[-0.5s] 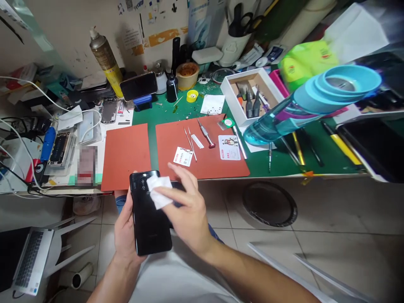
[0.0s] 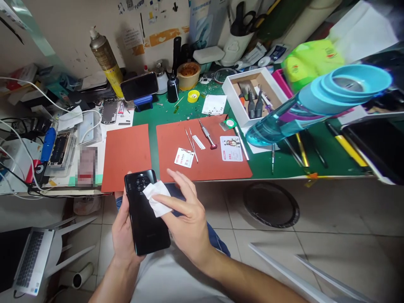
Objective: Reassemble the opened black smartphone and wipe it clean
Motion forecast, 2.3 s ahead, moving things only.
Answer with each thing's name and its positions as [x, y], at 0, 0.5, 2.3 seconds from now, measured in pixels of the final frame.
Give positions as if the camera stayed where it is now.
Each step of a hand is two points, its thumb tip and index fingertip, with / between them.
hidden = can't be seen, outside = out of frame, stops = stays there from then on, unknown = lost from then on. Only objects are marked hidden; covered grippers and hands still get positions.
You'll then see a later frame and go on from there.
black smartphone: [146, 214] [148, 218] [130, 220]
white cleaning wipe: [158, 197] [164, 192] [185, 164]
left hand: [128, 195]/[139, 178] [130, 196]/[143, 181] [104, 196]/[138, 203]
right hand: [160, 199]/[149, 198] [162, 195]/[153, 194] [137, 238]/[137, 221]

